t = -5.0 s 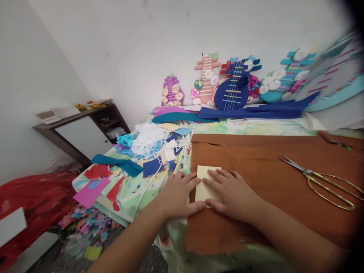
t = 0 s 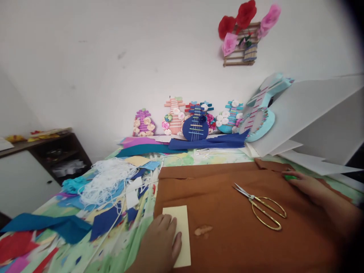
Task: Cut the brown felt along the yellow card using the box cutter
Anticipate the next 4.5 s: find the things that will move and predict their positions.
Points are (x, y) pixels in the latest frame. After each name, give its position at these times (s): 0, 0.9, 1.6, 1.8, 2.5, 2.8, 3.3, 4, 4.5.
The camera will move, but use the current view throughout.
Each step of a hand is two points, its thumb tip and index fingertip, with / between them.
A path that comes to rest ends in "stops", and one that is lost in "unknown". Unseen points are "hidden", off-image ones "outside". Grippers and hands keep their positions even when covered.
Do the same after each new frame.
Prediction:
green box cutter: (292, 177) (207, 196) (216, 166) (198, 178) (187, 188) stops
left hand: (175, 233)/(178, 226) (176, 232)/(178, 226) (177, 234)/(178, 229) (180, 235)/(178, 231) (185, 238)/(179, 223) (186, 242)/(179, 223) stops
right hand: (291, 180)/(285, 174) (213, 193)/(206, 173) (201, 174)/(203, 181) (179, 179)/(177, 178) (166, 199)/(166, 195) (167, 201)/(166, 198) (166, 203)/(163, 202) (169, 203)/(165, 201) (170, 203)/(166, 202)

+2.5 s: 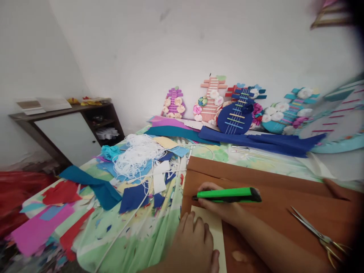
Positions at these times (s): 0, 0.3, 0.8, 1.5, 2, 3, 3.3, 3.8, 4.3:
green box cutter: (229, 196) (229, 194) (226, 197) (224, 193) (226, 195) (229, 193) (230, 190) (230, 194) (233, 190)
right hand: (199, 200)/(198, 194) (200, 203)/(198, 197) (198, 204)/(194, 201) (200, 204)/(196, 199) (203, 205)/(198, 202) (204, 207)/(203, 202) (205, 204)/(204, 200) (208, 210)/(204, 203) (209, 207)/(205, 200)

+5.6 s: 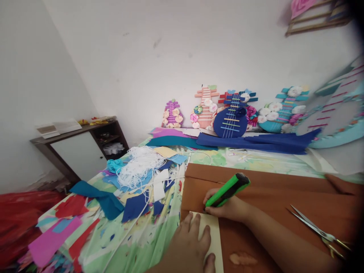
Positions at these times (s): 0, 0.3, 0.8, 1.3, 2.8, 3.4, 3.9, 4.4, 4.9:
green box cutter: (227, 190) (225, 192) (227, 193) (228, 191) (229, 188) (237, 194) (240, 192) (244, 190) (241, 192)
left hand: (214, 261)/(208, 228) (213, 260)/(208, 228) (213, 260)/(208, 229) (213, 259)/(208, 228) (215, 258)/(210, 229) (220, 269)/(216, 231) (220, 268)/(216, 234) (221, 264)/(217, 232) (220, 263)/(217, 232)
right hand: (207, 210)/(205, 206) (208, 212)/(206, 207) (210, 213)/(206, 208) (209, 212)/(206, 207) (209, 209)/(210, 205) (212, 210)/(213, 205) (214, 209)/(214, 205) (215, 207)/(216, 205) (216, 209)/(217, 206)

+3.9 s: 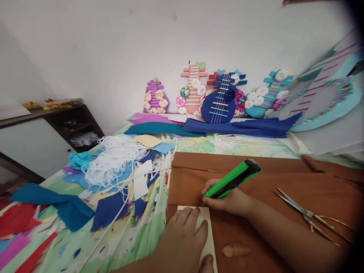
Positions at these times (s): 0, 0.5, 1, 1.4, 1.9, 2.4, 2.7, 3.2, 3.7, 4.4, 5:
green box cutter: (231, 180) (236, 178) (233, 180) (234, 177) (231, 172) (239, 180) (237, 191) (236, 189) (235, 197) (237, 192) (235, 187)
left hand: (210, 260)/(205, 224) (211, 255)/(207, 222) (211, 254)/(207, 222) (208, 251)/(207, 221) (208, 252)/(210, 221) (212, 256)/(213, 222) (214, 258)/(211, 229) (213, 252)/(211, 229) (214, 253)/(212, 226) stops
right hand: (204, 201)/(203, 196) (205, 199)/(206, 195) (206, 200)/(207, 197) (207, 199)/(209, 195) (206, 192)/(219, 192) (210, 194)/(222, 200) (208, 201)/(220, 202) (207, 200)/(222, 203) (206, 204)/(218, 205) (207, 201)/(220, 203) (208, 198)/(222, 203)

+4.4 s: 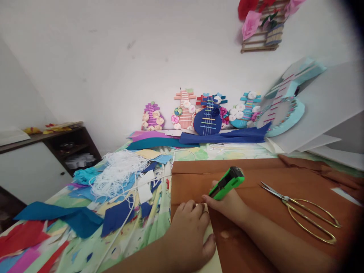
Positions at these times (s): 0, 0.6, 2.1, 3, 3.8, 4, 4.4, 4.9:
green box cutter: (226, 184) (225, 181) (220, 179) (224, 174) (219, 177) (217, 179) (223, 176) (218, 181)
right hand: (204, 195)/(215, 196) (205, 193)/(216, 196) (204, 196)/(214, 198) (205, 191)/(216, 194) (202, 197)/(213, 199) (203, 198)/(214, 201) (203, 195)/(216, 198) (203, 202)/(215, 204)

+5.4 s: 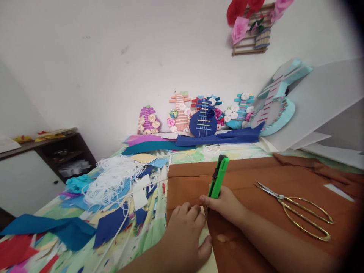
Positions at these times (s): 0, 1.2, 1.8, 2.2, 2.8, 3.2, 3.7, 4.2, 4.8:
green box cutter: (218, 177) (227, 191) (224, 193) (225, 195) (225, 193) (228, 188) (225, 192) (225, 194) (224, 197)
left hand: (208, 237)/(207, 218) (204, 234)/(206, 224) (205, 236)/(207, 223) (205, 236)/(207, 221) (204, 236)/(207, 219) (205, 236)/(206, 220) (204, 236)/(207, 221) (204, 236)/(206, 225) (205, 236)/(204, 230)
right hand: (200, 199)/(211, 201) (205, 208)/(216, 213) (203, 211)/(214, 215) (203, 213)/(215, 216) (203, 213)/(215, 214) (206, 208)/(217, 212) (204, 213)/(216, 217) (203, 217)/(215, 220) (203, 219)/(217, 223)

